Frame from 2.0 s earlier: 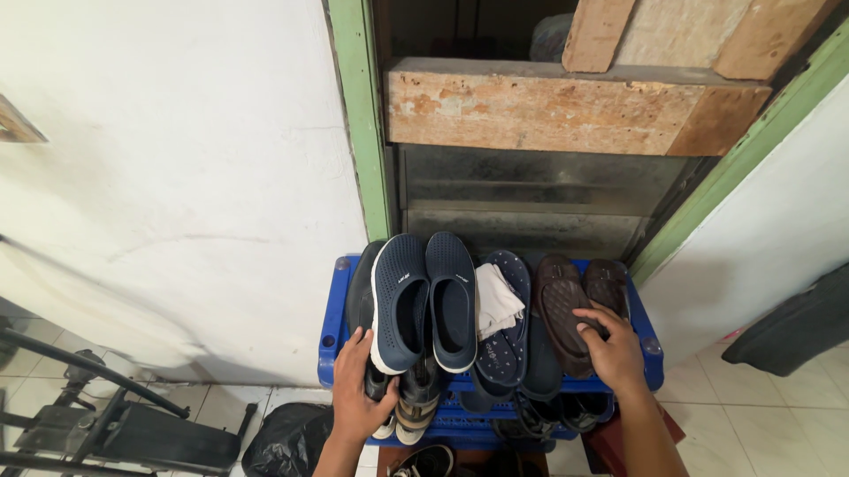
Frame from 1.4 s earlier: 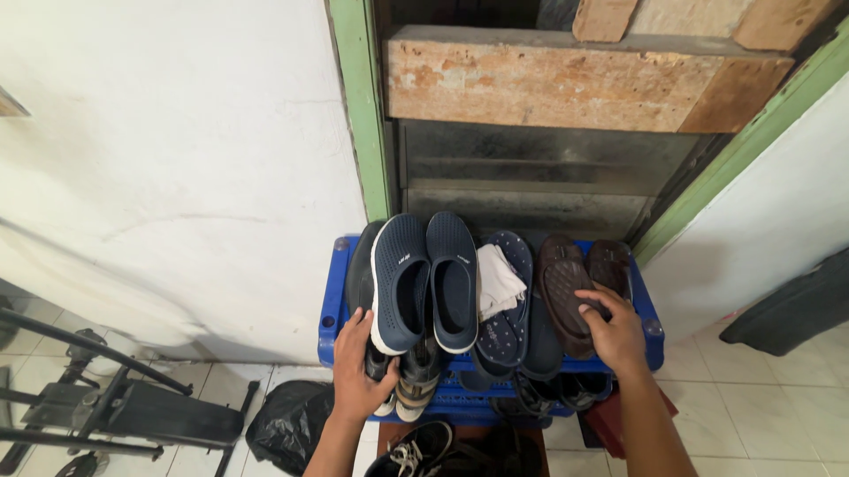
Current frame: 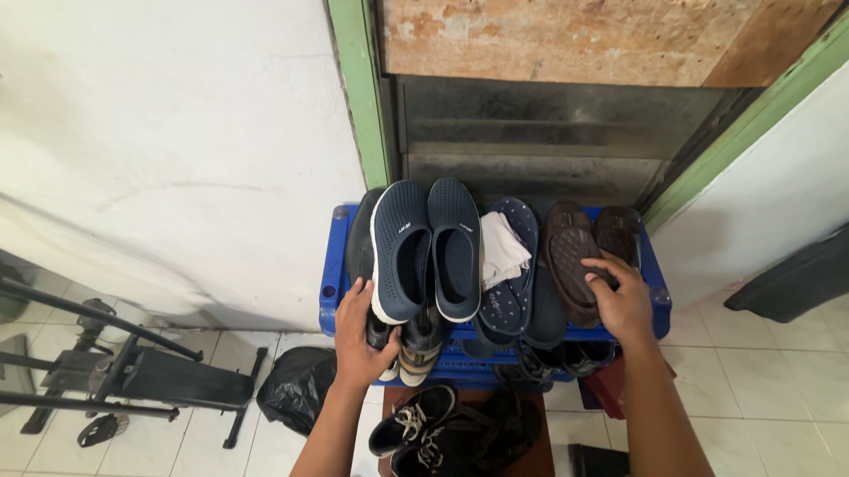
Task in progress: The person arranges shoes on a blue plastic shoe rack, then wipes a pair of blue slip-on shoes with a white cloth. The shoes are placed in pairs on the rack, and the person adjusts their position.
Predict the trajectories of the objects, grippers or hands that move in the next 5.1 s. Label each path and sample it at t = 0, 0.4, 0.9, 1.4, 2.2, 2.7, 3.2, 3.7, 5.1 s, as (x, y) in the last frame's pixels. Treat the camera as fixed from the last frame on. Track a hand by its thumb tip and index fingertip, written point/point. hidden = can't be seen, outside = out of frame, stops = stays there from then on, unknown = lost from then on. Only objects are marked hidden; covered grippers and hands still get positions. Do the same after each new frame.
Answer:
navy slip-on shoe with white sole: (401, 250) (401, 250) (401, 250) (401, 250) (401, 250) (401, 250) (401, 250) (391, 247) (424, 287)
white cloth: (503, 249) (503, 249) (503, 249) (503, 249) (503, 249) (503, 249) (503, 249) (509, 231) (441, 345)
left hand: (397, 330)/(372, 284) (398, 328)/(373, 284) (399, 328)/(374, 282) (399, 328)/(374, 282) (398, 326)/(373, 281) (400, 327)/(375, 280) (410, 328)/(403, 281) (392, 305)/(378, 290) (407, 364)/(387, 358)
right hand: (592, 275)/(583, 263) (592, 274)/(585, 261) (595, 274)/(587, 260) (593, 274)/(586, 260) (591, 273)/(584, 260) (591, 272)/(584, 260) (504, 289)/(498, 255) (532, 245)/(531, 230) (426, 353)/(431, 328)

